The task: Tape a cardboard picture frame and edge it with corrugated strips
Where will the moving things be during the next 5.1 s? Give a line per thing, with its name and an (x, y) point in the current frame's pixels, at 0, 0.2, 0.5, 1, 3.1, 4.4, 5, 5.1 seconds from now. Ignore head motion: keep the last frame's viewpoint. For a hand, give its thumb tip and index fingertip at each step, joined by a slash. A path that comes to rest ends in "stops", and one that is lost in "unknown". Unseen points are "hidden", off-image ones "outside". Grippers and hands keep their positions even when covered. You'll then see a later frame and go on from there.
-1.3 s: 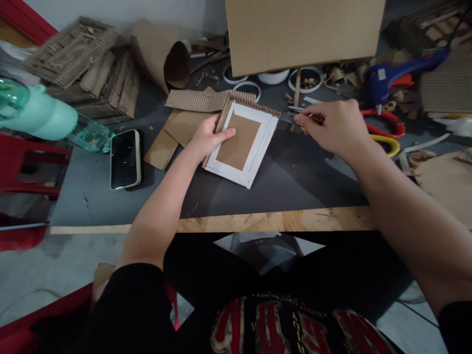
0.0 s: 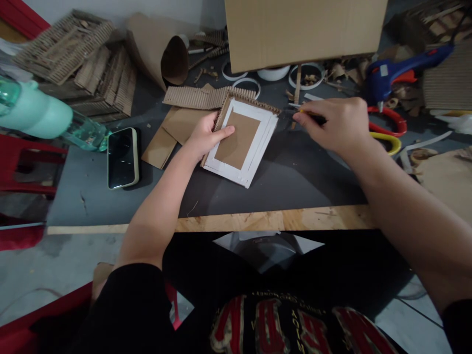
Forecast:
cardboard picture frame with white tape: (238, 139) (240, 137) (253, 134) (263, 149) (264, 147) (263, 139) (258, 139) (256, 136)
yellow utility knife: (306, 116) (298, 124) (318, 113) (309, 119) (304, 118) (319, 123) (310, 137) (306, 143)
left hand: (236, 128)/(233, 119) (235, 126)/(232, 117) (245, 125)/(237, 119) (248, 140)/(246, 134) (252, 136)/(246, 131) (245, 133)/(243, 119) (243, 129)/(241, 121) (241, 128)/(238, 121)
right hand: (291, 117)/(291, 119) (286, 125)/(286, 123) (283, 126)/(295, 104) (299, 123)/(291, 112) (299, 124)/(297, 109) (304, 121)/(292, 102) (297, 135)/(291, 126) (289, 143)/(289, 136)

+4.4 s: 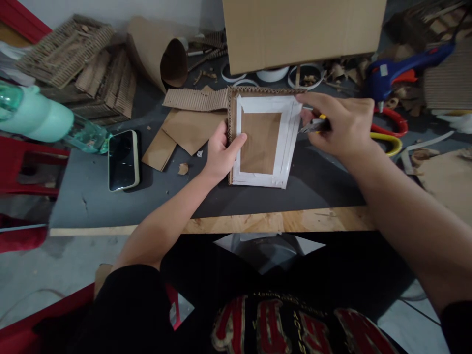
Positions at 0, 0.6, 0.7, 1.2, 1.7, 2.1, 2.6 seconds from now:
yellow utility knife: (319, 124) (309, 138) (306, 143) (319, 94) (313, 102) (319, 123) (322, 109)
right hand: (303, 122)/(291, 103) (296, 136)/(290, 127) (289, 144)/(289, 137) (316, 98)/(314, 100) (309, 106)/(310, 112) (306, 108)/(310, 118) (319, 104)/(307, 115)

